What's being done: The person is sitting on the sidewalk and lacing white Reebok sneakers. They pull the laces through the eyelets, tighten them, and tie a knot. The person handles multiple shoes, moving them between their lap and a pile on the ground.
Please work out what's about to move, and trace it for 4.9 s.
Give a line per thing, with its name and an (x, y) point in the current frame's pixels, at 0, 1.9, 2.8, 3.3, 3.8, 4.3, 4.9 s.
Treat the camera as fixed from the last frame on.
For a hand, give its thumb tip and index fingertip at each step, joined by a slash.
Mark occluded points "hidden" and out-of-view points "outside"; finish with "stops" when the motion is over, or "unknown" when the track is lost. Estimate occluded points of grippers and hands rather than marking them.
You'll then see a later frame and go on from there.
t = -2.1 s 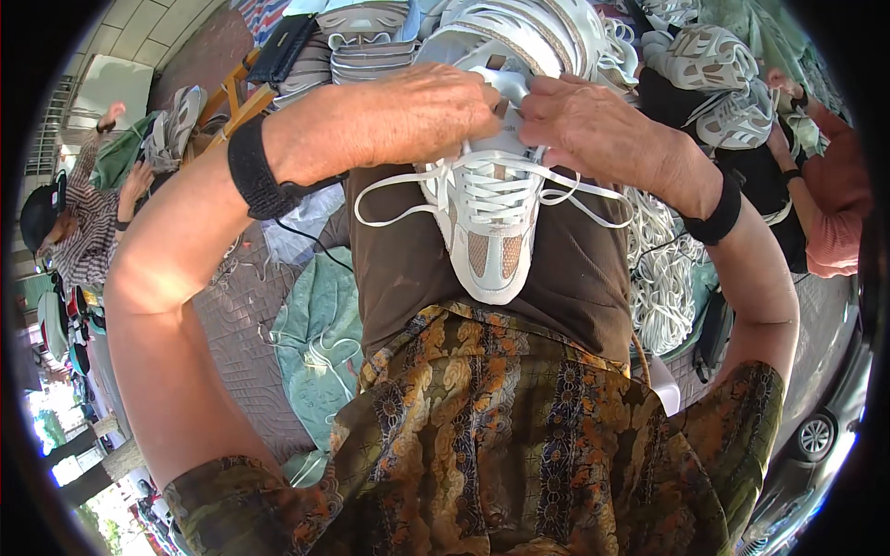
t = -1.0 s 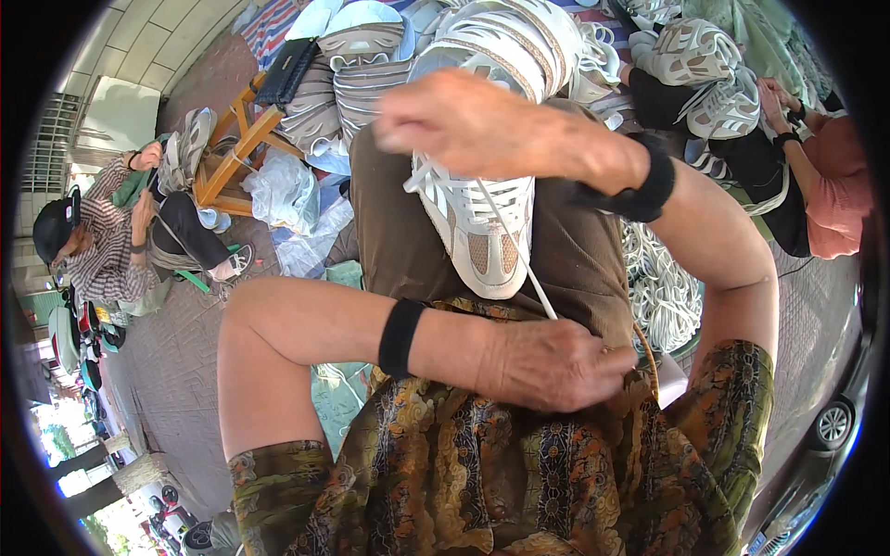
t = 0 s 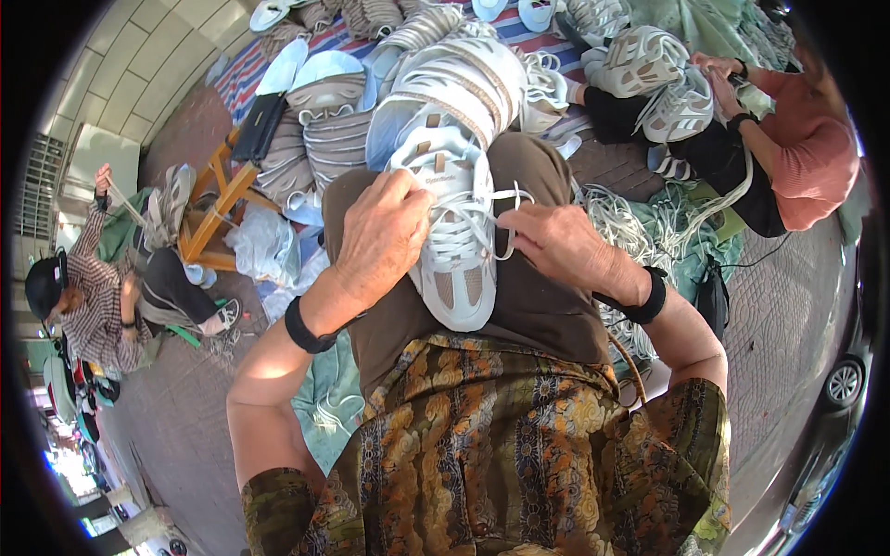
left hand: (425, 215)/(428, 201) (419, 192)/(410, 190) (294, 207)/(285, 210) (306, 196)/(300, 191) (424, 239)/(428, 220) (427, 214)/(421, 208) (404, 210)/(407, 203)
right hand: (522, 239)/(510, 223) (555, 180)/(547, 169) (496, 196)/(504, 202) (516, 202)/(517, 208) (507, 234)/(512, 227) (486, 229)/(488, 218) (563, 199)/(567, 201)

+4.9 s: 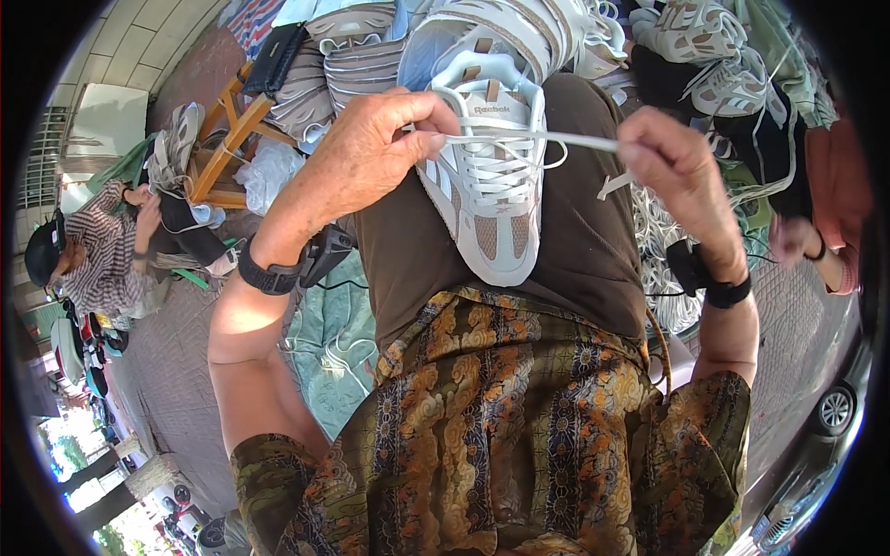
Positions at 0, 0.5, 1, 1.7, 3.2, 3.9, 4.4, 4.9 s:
left hand: (441, 142)/(445, 134) (461, 136)/(467, 118) (429, 128)/(429, 113) (426, 115)/(433, 103) (344, 122)/(346, 110) (304, 160)/(303, 155) (277, 201)/(275, 203) (280, 196)/(282, 193)
right hand: (626, 151)/(629, 155) (666, 118)/(665, 105) (556, 153)/(556, 141) (558, 147)/(555, 144) (617, 117)/(617, 111) (679, 151)/(674, 144) (689, 171)/(684, 165) (646, 142)/(642, 131)

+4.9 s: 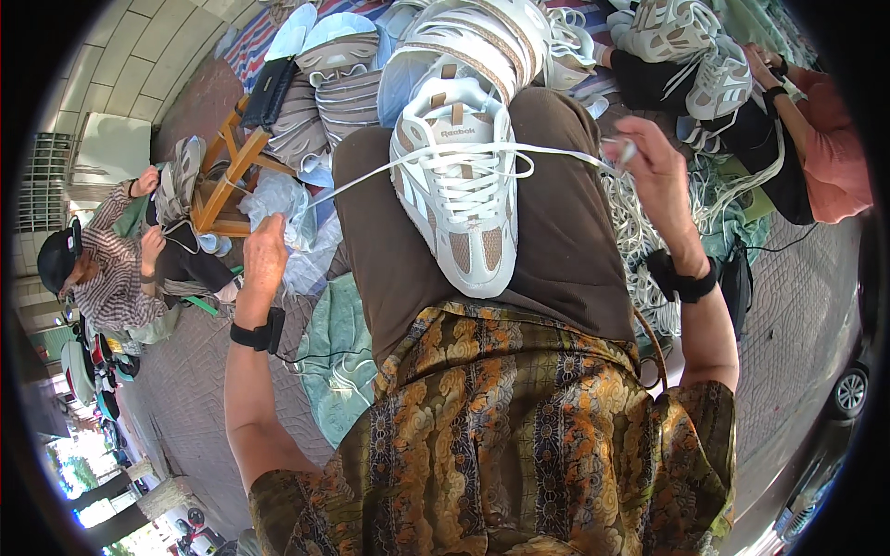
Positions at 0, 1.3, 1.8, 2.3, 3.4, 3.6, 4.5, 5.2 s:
left hand: (280, 225)/(282, 222) (418, 154)/(416, 145) (412, 153)/(422, 141) (423, 155)/(419, 148) (421, 160)/(425, 155) (415, 152)/(421, 150) (425, 152)/(424, 133) (439, 135)/(439, 141)
right hand: (620, 146)/(615, 136) (531, 137)/(526, 134) (540, 135)/(525, 133) (532, 141)/(518, 136) (454, 150)/(443, 144) (455, 140)/(450, 136) (536, 110)/(531, 97) (494, 120)/(494, 113)

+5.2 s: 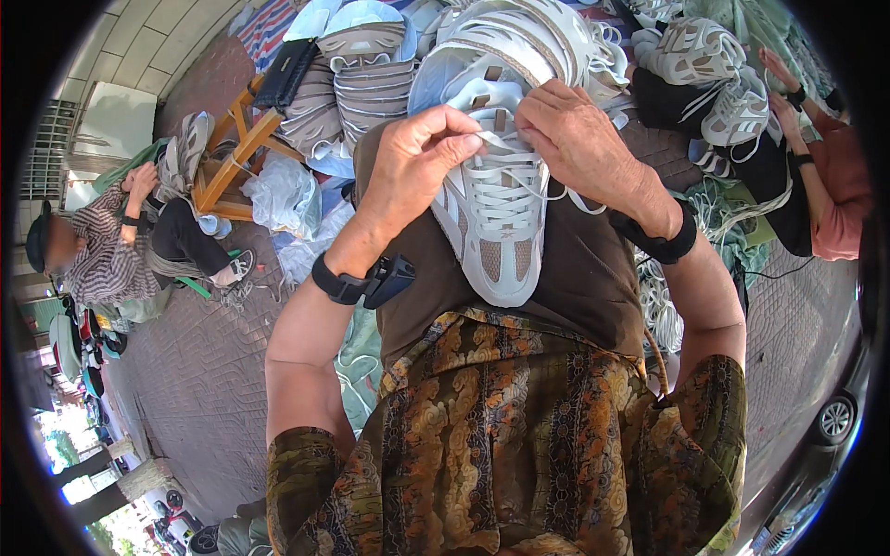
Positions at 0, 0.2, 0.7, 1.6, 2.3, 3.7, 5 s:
left hand: (479, 140)/(476, 145) (473, 148)/(474, 146) (470, 149)/(481, 139) (436, 143)/(440, 142) (456, 159)/(452, 167) (457, 159)/(458, 135) (452, 151)/(452, 143)
right hand: (530, 129)/(531, 123) (529, 128)/(528, 124) (583, 121)/(572, 103) (605, 123)/(596, 107) (520, 143)/(519, 136) (574, 145)/(562, 129) (584, 126)/(580, 125)

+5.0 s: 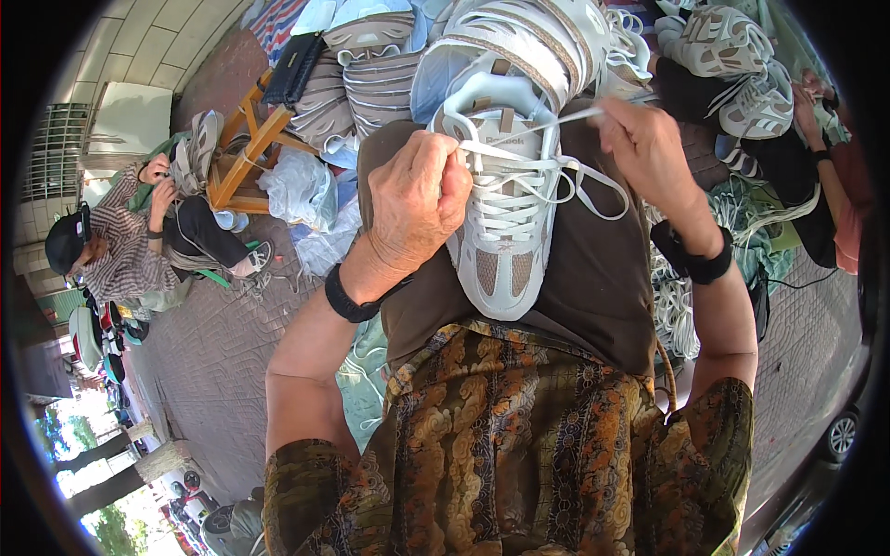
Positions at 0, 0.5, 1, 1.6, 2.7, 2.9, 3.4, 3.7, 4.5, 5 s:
white flat shoelace: (517, 175) (517, 175) (508, 191) (512, 193) (516, 195) (517, 192) (519, 193) (515, 190) (507, 198) (506, 196)
left hand: (453, 157)/(451, 150) (463, 161)/(453, 162) (446, 168)/(449, 161) (448, 184)/(456, 172) (445, 188)/(459, 170) (446, 187)/(460, 171) (458, 186)/(463, 173) (455, 180)/(452, 180) (517, 138)/(524, 129) (531, 160)/(531, 152)
right hand: (600, 126)/(597, 124) (620, 138)/(614, 127) (529, 139)/(535, 129) (557, 147)/(556, 133) (558, 129)/(549, 119) (551, 124)/(545, 124) (596, 167)/(572, 146) (573, 123)/(563, 111) (575, 170)/(562, 154) (567, 168)/(561, 156)

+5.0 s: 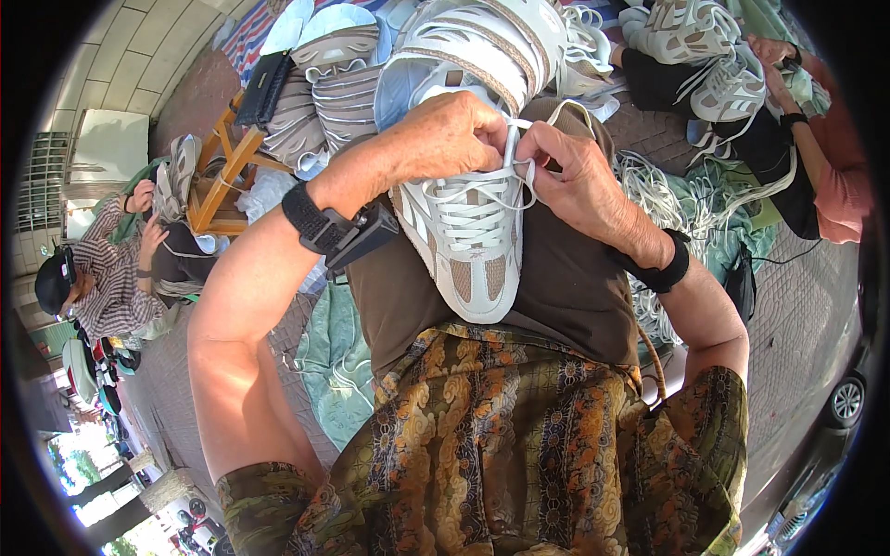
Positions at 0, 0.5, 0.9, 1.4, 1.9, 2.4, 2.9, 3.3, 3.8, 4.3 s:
white flat shoelace: (474, 199) (470, 178) (467, 178) (462, 175) (470, 178) (476, 178) (471, 180) (476, 180) (473, 179) (463, 170)
left hand: (496, 161)/(495, 154) (407, 150)/(396, 146) (277, 200)/(274, 210) (199, 189)/(205, 198) (359, 214)/(365, 185) (440, 191)/(428, 194) (410, 165)/(413, 159) (433, 165)/(437, 152) (412, 175)/(411, 174) (372, 127)/(377, 108)
right hand: (532, 166)/(525, 155) (584, 112)/(564, 129) (527, 146)/(526, 150) (522, 157)/(533, 159) (552, 179)/(549, 177) (537, 200)/(535, 193) (529, 201)/(534, 189) (520, 194)/(531, 184) (522, 204)/(526, 195) (504, 317)/(467, 297)

